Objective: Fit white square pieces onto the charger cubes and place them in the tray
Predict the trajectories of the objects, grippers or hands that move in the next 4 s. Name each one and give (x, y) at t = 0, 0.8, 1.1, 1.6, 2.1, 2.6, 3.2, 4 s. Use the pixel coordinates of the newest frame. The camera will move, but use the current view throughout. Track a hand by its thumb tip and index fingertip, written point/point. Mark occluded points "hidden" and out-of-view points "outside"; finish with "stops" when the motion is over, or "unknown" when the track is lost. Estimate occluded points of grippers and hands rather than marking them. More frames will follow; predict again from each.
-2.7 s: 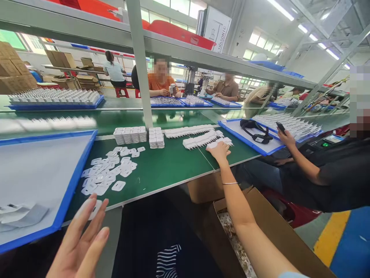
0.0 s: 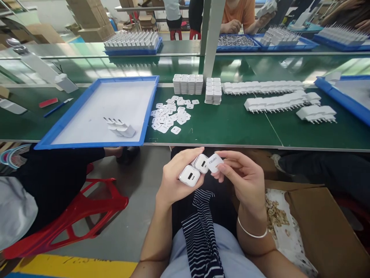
pair of white charger cubes: (195, 170) (199, 171) (199, 173) (200, 173) (199, 172) (196, 171) (188, 160) (156, 152)
white square piece: (214, 162) (207, 164) (207, 166) (207, 166) (206, 165) (204, 164) (193, 154) (161, 146)
left hand: (201, 173)/(206, 153) (204, 174)/(209, 154) (205, 175)/(211, 156) (205, 175)/(210, 157) (203, 175)/(210, 155) (208, 175)/(211, 153) (201, 164)/(196, 146) (170, 152)/(162, 140)
right hand: (216, 164)/(216, 155) (212, 165)/(209, 158) (210, 166)/(213, 158) (209, 166)/(217, 162) (205, 168)/(217, 158) (205, 170)/(215, 158) (198, 148)/(201, 148) (177, 136)/(174, 131)

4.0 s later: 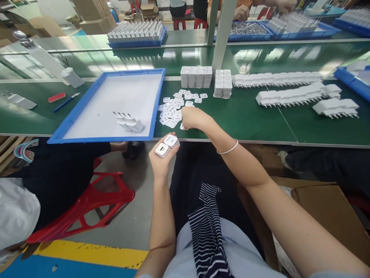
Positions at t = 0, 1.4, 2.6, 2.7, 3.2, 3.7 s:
pair of white charger cubes: (166, 146) (196, 161) (198, 166) (198, 166) (200, 164) (202, 164)
white square piece: (171, 141) (202, 157) (207, 159) stops
white square piece: (183, 127) (222, 139) (197, 165) stops
left hand: (180, 146)/(172, 135) (205, 165)/(207, 148) (206, 166)/(210, 153) (206, 166)/(210, 153) (205, 167)/(210, 152) (204, 164)/(212, 150)
right hand: (185, 131)/(183, 125) (220, 143)/(226, 143) (198, 168)/(195, 161) (198, 168)/(195, 160) (197, 168)/(203, 155) (196, 167)/(205, 155)

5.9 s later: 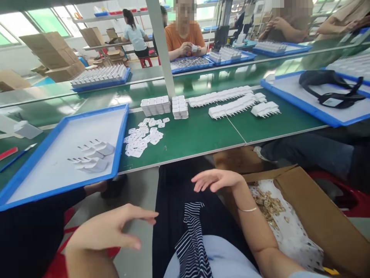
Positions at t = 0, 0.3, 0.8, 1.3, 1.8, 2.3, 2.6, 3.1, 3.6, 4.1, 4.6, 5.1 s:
pair of white charger cubes: (261, 110) (261, 110) (257, 106) (238, 125) (210, 132) (173, 169) (144, 183) (139, 191) (143, 189) (150, 185) (161, 185) (166, 186)
pair of white charger cubes: (272, 107) (272, 107) (272, 107) (252, 119) (222, 121) (220, 129) stops
white square piece: hidden hidden hidden hidden hidden hidden hidden hidden hidden (154, 151) (165, 160) (176, 159)
white square piece: hidden hidden hidden hidden hidden hidden hidden hidden hidden (152, 161) (161, 164) (163, 166)
right hand: (200, 189)/(192, 180) (205, 175)/(203, 172) (248, 110)/(261, 97) (231, 130)/(240, 119) (206, 136)/(214, 122) (173, 177)/(173, 150) (153, 201)/(142, 162) (156, 139)/(155, 135) (154, 142)/(152, 135) (150, 158)/(153, 151) (162, 167)/(158, 163) (178, 161)/(175, 164)

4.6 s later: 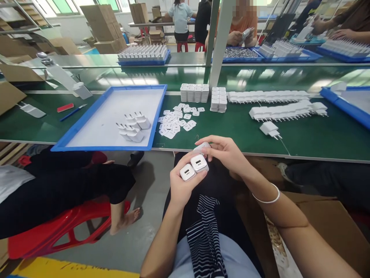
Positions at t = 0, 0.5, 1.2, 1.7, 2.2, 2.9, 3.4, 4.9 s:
pair of white charger cubes: (194, 168) (198, 170) (200, 174) (200, 175) (200, 176) (197, 173) (195, 174) (201, 176)
white square piece: (205, 145) (217, 147) (207, 165) (206, 168) (206, 169) (202, 166) (202, 171) (208, 167)
white square piece: (199, 148) (201, 150) (201, 152) (204, 153) (204, 154) (199, 154) (206, 157) (199, 177)
left hand: (207, 172)/(200, 156) (204, 169)/(203, 157) (205, 173)/(204, 159) (206, 173)/(206, 160) (205, 174)/(207, 162) (203, 171)/(203, 160) (208, 180)/(203, 163) (208, 174)/(203, 157)
right hand: (200, 150)/(196, 146) (218, 149)/(215, 152) (211, 169)/(208, 158) (209, 171)/(207, 161) (208, 171)/(212, 160) (201, 169)/(211, 159) (207, 156)/(208, 156) (197, 177)/(198, 175)

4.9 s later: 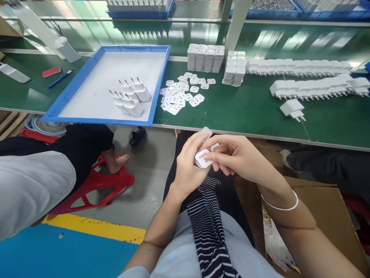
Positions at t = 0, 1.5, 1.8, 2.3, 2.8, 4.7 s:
pair of white charger cubes: (205, 157) (206, 155) (206, 154) (207, 155) (203, 156) (150, 75)
left hand: (213, 155)/(210, 135) (213, 153)/(210, 135) (213, 154)/(211, 135) (210, 155)/(214, 139) (213, 156)/(211, 138) (195, 31)/(181, 36)
right hand: (202, 158)/(202, 155) (201, 158)/(206, 153) (201, 158)/(217, 143) (200, 159)/(218, 143) (201, 159)/(217, 147) (282, 107)/(290, 102)

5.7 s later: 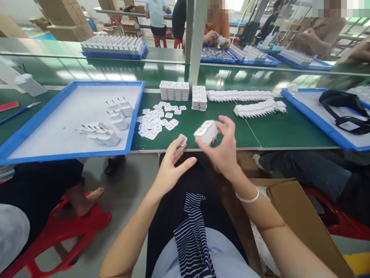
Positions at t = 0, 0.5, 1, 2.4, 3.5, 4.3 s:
pair of white charger cubes: (206, 133) (180, 168) (181, 181) (182, 185) (185, 186) (186, 185)
white square piece: (183, 141) (188, 151) (190, 165) (191, 179) stops
left hand: (194, 161)/(187, 139) (197, 171)/(189, 152) (185, 190)/(191, 170) (195, 186)/(192, 169) (197, 189)/(195, 172) (197, 188)/(194, 170)
right hand: (198, 139)/(217, 116) (199, 179)/(201, 158) (197, 166)/(195, 165) (192, 179)/(190, 172) (192, 184)/(203, 172) (191, 182)/(202, 171)

